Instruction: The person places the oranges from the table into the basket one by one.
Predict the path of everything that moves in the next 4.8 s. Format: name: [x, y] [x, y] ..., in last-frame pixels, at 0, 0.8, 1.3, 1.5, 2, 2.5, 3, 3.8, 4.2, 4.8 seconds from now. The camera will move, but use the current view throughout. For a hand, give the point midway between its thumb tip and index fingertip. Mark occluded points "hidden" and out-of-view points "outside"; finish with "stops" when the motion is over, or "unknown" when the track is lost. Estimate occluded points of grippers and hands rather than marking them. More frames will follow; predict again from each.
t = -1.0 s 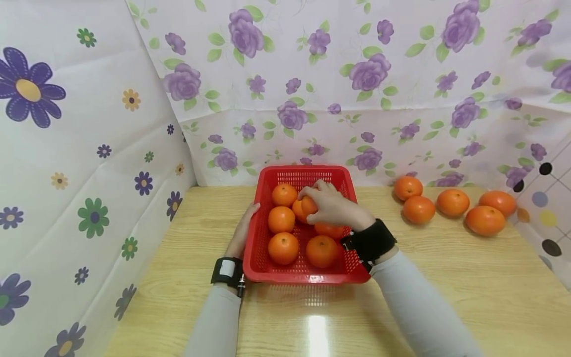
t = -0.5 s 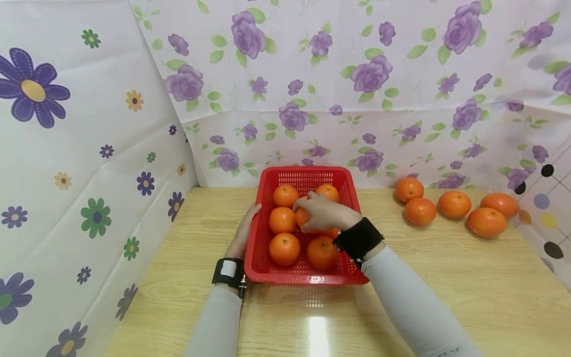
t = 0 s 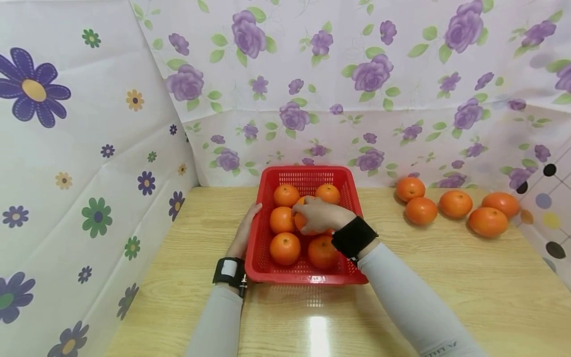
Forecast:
orange: [307, 221] [305, 230] [305, 237] stops
right hand: [294, 224] [293, 227] [297, 229] [298, 230] [296, 231] [300, 225] [312, 205] [369, 175] [406, 171] [423, 180]

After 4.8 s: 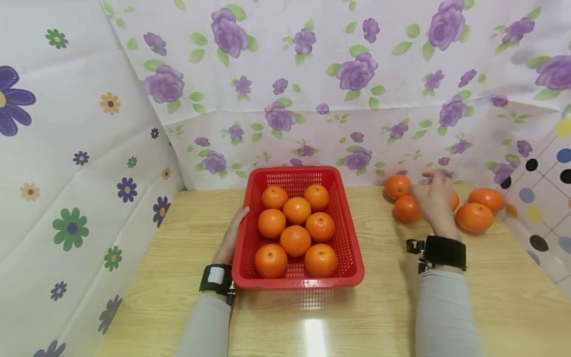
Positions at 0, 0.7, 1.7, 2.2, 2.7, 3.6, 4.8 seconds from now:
orange: [409, 208] [407, 207] [408, 209] [409, 209] [410, 208] [412, 209] [407, 195]
orange: [398, 187] [398, 187] [398, 187] [398, 187] [402, 189] [412, 191] hidden
right hand: [410, 179] [402, 193] [402, 202] [402, 201] [404, 201] [407, 200] [396, 188]

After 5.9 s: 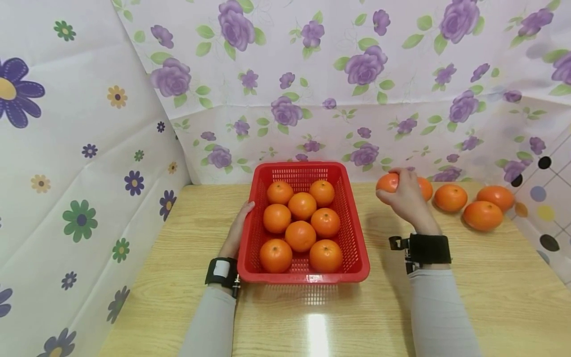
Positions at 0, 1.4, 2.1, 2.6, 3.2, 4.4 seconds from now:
orange: [391, 187] [348, 169] [312, 174] [306, 181] [303, 180] [300, 180]
right hand: [379, 181] [336, 166] [300, 175] [295, 183] [293, 182] [290, 177]

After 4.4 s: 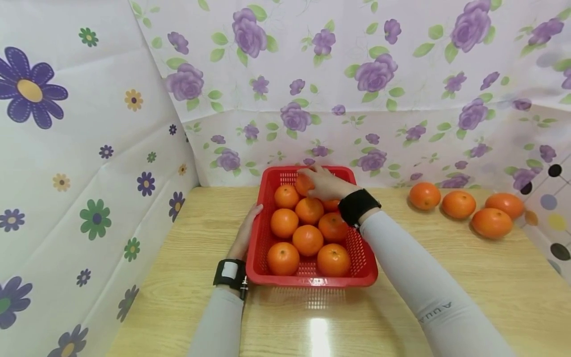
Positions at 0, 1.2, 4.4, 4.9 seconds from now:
right hand: [299, 180] [368, 155] [405, 193] [402, 194]

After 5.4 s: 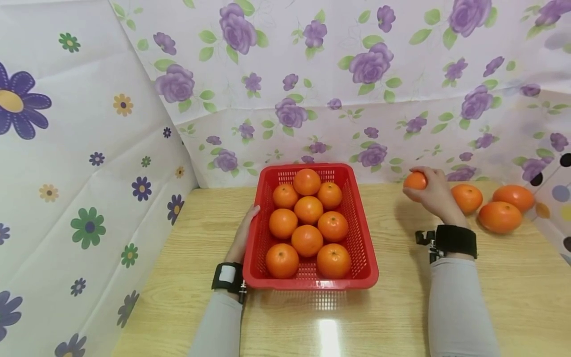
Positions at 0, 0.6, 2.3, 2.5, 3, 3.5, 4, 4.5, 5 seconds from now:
orange: [417, 184] [400, 181] [367, 187] [358, 189] [335, 198] [320, 215] [308, 233] [306, 242] [305, 252]
right hand: [401, 179] [383, 178] [348, 190] [339, 190] [319, 203] [304, 222] [296, 236] [293, 250] [291, 263]

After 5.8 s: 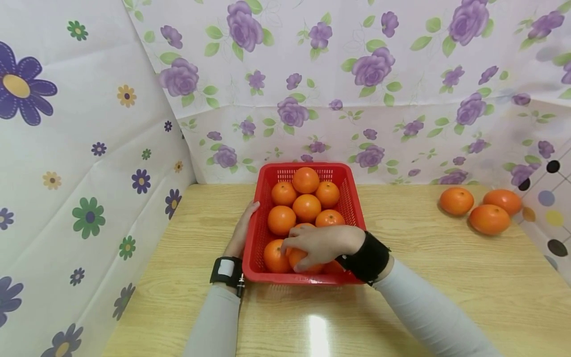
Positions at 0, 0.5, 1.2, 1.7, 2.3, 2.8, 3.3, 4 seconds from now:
right hand: [287, 261] [292, 248] [329, 208] [373, 185] [455, 162] [488, 176] [487, 190] [474, 206]

